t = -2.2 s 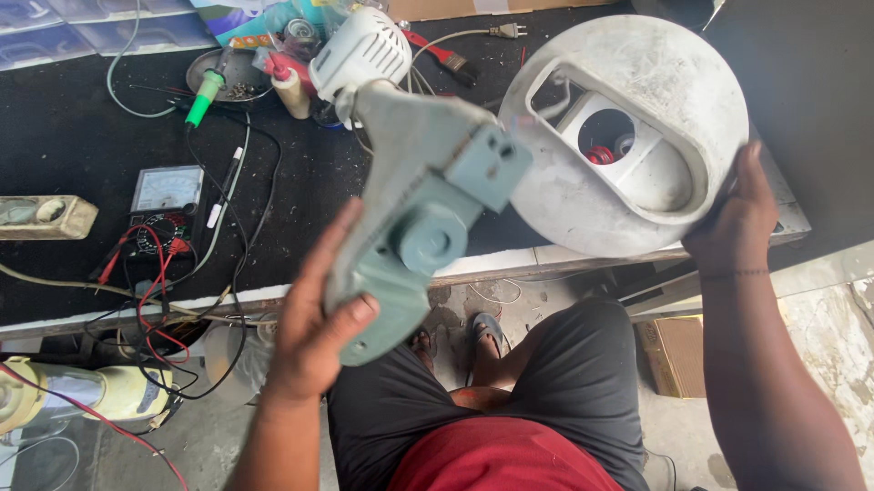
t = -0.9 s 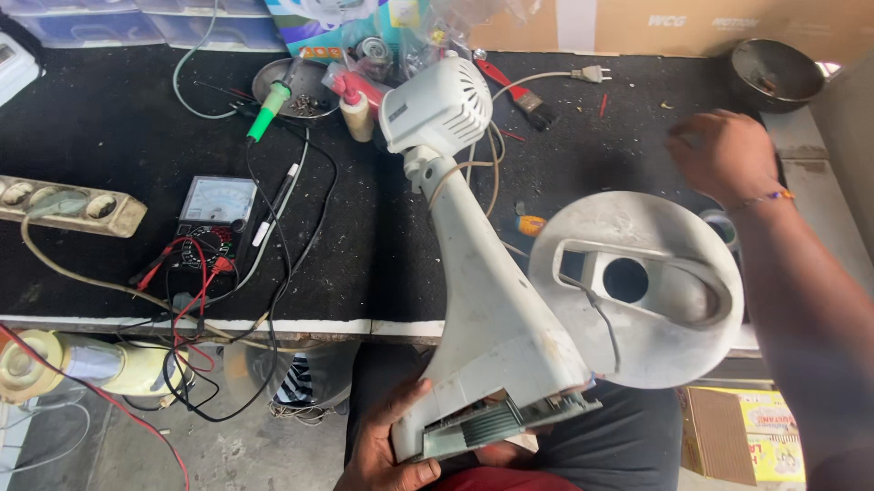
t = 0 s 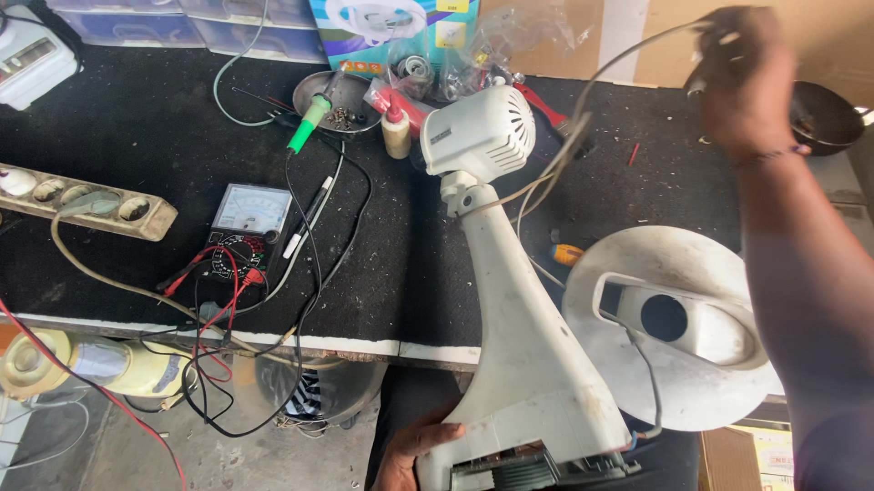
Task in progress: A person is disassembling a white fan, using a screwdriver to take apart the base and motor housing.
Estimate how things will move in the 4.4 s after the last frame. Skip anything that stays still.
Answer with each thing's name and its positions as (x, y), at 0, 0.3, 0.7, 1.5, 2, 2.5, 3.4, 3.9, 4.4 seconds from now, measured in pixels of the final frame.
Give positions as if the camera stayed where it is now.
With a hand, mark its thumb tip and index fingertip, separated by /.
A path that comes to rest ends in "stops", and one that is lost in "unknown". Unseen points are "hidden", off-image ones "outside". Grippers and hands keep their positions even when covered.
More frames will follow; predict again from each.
white fan body with motor: (516, 307) (530, 303) (521, 325) (531, 322) stops
grey power cord with plug: (642, 44) (687, 44) (723, 76) (777, 99) (735, 95) (661, 180) (667, 181) (650, 186) (643, 189)
small round blue tin: (450, 160) (450, 160) (450, 160) (450, 160) (450, 160) (450, 160) (450, 160) (440, 156) (432, 152)
grey-green fan mounting plate: (526, 472) (542, 454) (511, 458) (521, 462) stops
left hand: (462, 466)/(468, 417) outside/(491, 428) outside/(472, 410) (591, 263)/(580, 203) (607, 233)/(616, 220) (606, 204)/(615, 199) (620, 199)/(605, 197) (455, 167)/(473, 130) (448, 173)/(435, 132)
right hand: (709, 38)/(702, 41) (813, 65)/(804, 53) (799, 124)/(797, 118) outside (815, 125)/(831, 127) (682, 181)/(717, 160) (655, 208)/(667, 193) (662, 210)/(689, 202) (659, 211)/(682, 198)

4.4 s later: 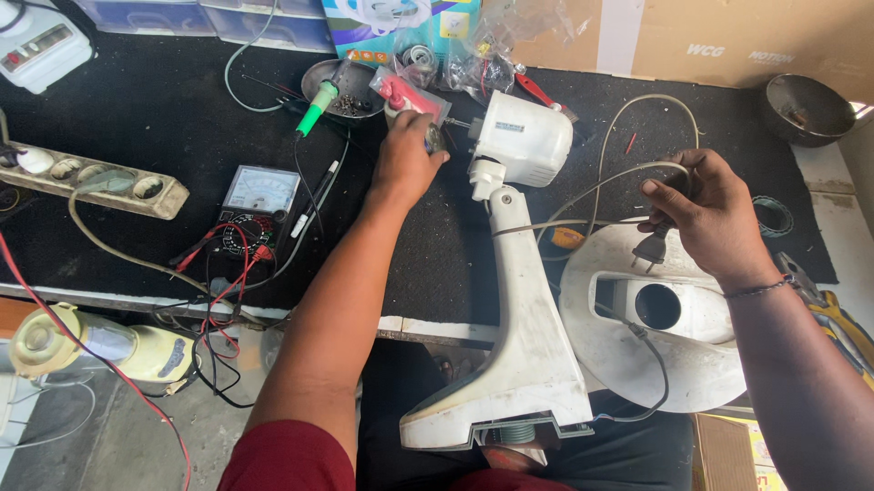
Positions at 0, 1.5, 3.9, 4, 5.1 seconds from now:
round white fan base cover: (658, 314) (658, 314) (658, 314) (658, 314) (744, 265)
grey power cord with plug: (631, 169) (617, 182) (631, 150) (636, 157) (677, 312)
small round blue tin: (432, 138) (419, 183) stops
left hand: (447, 161)/(435, 120) (475, 187)/(522, 199) (435, 256)/(440, 273) (440, 265)/(441, 284) (669, 375)/(697, 363)
right hand: (647, 191)/(668, 179) (663, 168)/(647, 167) unknown

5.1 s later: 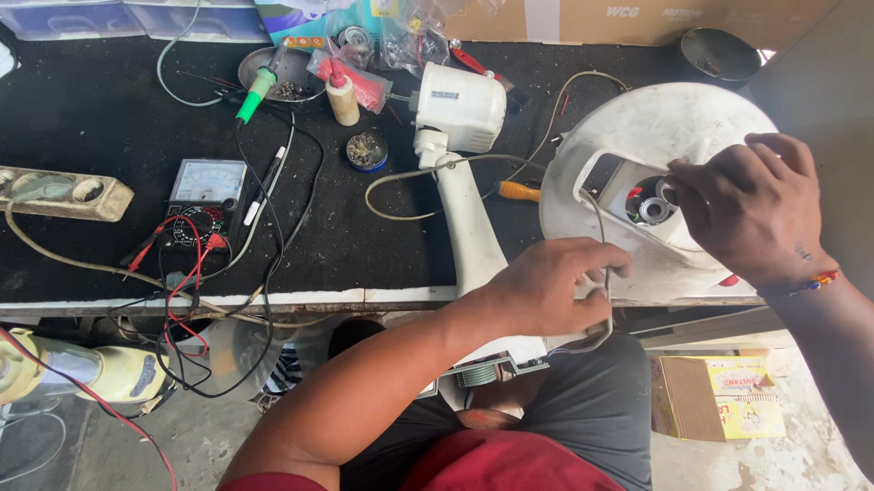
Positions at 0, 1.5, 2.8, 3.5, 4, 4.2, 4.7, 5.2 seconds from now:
round white fan base cover: (655, 191) (532, 132) (499, 86) (463, 110) (502, 58) (496, 64) (490, 76) (452, 108)
grey power cord with plug: (601, 239) (572, 217) (577, 97) (595, 4) (528, 85) (562, 92) (525, 8) outside
left hand: (599, 295)/(622, 281) (503, 143)/(480, 128) (455, 92)/(437, 80) (425, 122)/(403, 101) (457, 51)/(440, 41) (455, 68)/(437, 56) (443, 93)/(422, 79) (406, 121)/(388, 115)
right hand: (672, 176)/(677, 177) (576, 127)/(573, 115) (577, 117)/(596, 43) (689, 19)/(679, 18) (534, 52)/(529, 24) (529, 61)/(529, 65) (590, 20)/(579, 12) outside/(650, 25)

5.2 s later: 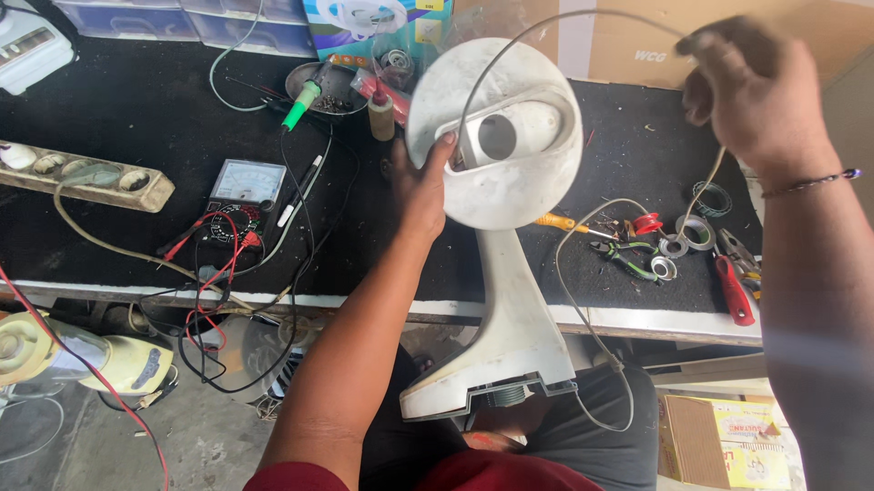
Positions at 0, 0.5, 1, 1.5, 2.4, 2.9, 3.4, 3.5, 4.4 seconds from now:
round white fan base cover: (494, 134) (487, 157) (514, 128) (558, 108) (548, 173) (535, 155) (651, 108) (660, 111) (694, 108)
grey power cord with plug: (594, 12) (492, 140) (520, 84) (591, 18) (595, 50) (754, 170) (664, 82) (682, 47) (582, 224)
left hand: (448, 143)/(430, 135) (452, 155)/(432, 155) (449, 223)/(447, 202) (437, 175)/(446, 168) (505, 139)/(525, 141) (484, 133)/(499, 130) (579, 42)/(597, 43) (606, 34)/(612, 33) (586, 90)/(586, 85)
right hand: (701, 52)/(689, 75) (488, 225)/(491, 185) (512, 212)/(516, 163) (553, 193)/(565, 147) (563, 124)/(570, 120) outside/(851, 69) (653, 187)/(680, 114) (660, 171)/(690, 125) (649, 100)/(673, 82)

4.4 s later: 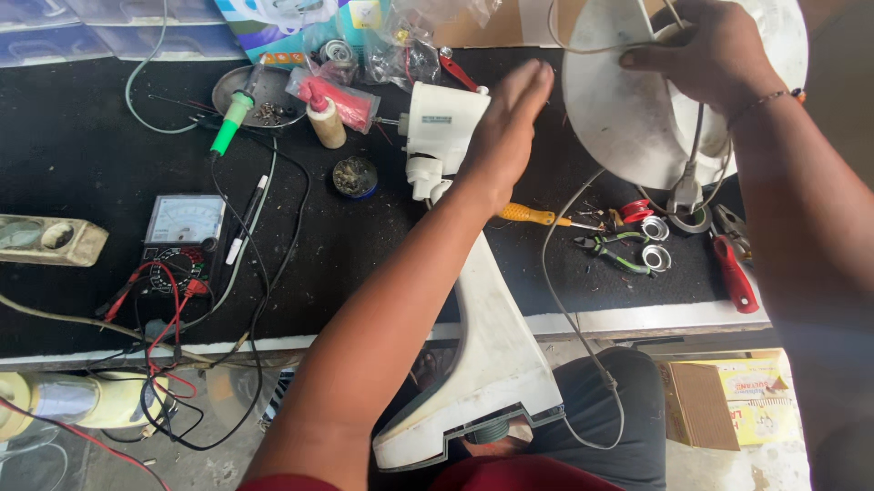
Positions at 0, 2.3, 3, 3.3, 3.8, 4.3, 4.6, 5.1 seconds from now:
white fan body with motor: (486, 303) (498, 255) (539, 240) (544, 244) (555, 241) (550, 203) stops
round white fan base cover: (676, 82) (745, 256) stops
grey power cord with plug: (560, 225) (605, 409) outside outside outside (611, 470) (720, 309) (728, 301)
red-handled screwdriver: (729, 262) (729, 262) (729, 262) (729, 262) (726, 263) (831, 408) outside outside
grey-green fan mounting plate: (488, 430) (540, 369) (597, 345) (595, 343) (621, 345) (634, 309) (649, 299) (646, 298)
left hand: (541, 85)/(546, 70) (487, 443)/(456, 370) (519, 412)/(538, 373) (533, 393)/(553, 371) (567, 425)/(582, 381) (566, 393)/(586, 338) (578, 380)/(608, 340) (577, 383)/(606, 333)
right hand: (623, 74)/(650, 49) outside/(837, 477) (608, 415)/(639, 378) (580, 411)/(614, 378) (715, 290)/(737, 288) (839, 446)/(810, 436) outside outside

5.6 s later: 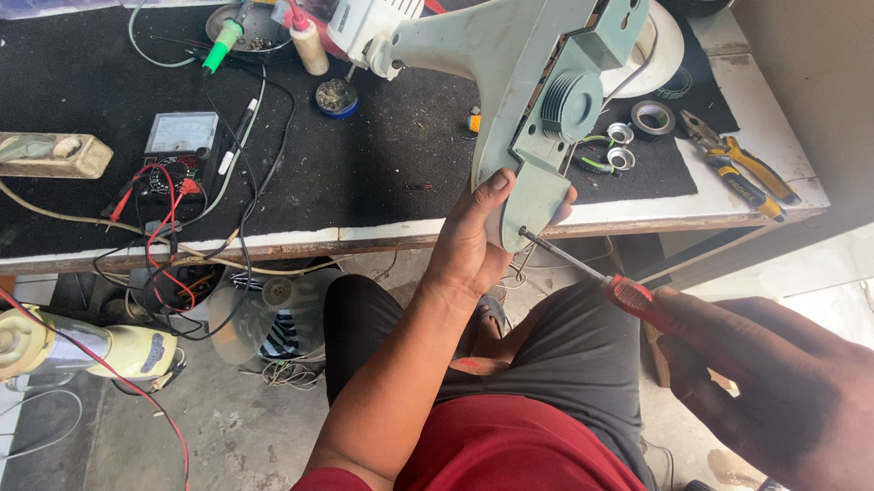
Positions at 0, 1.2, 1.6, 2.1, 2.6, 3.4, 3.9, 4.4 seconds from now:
red-handled screwdriver: (623, 291) (631, 263) (635, 263) (633, 259) (638, 259) (642, 250) (646, 252) (696, 234)
left hand: (510, 182)/(544, 158) (514, 179)/(550, 162) (521, 183)/(550, 165) (521, 185)/(545, 154) (525, 183)/(548, 156) (525, 182)/(554, 152) (526, 183)/(552, 150) (534, 172)/(536, 146)
right hand: (674, 347)/(631, 298) (697, 293)/(651, 264) (704, 287)/(686, 310) (700, 269)/(638, 262) (673, 276)/(658, 230) (714, 265)/(661, 243) (701, 270)/(667, 238) (727, 256)/(716, 214)

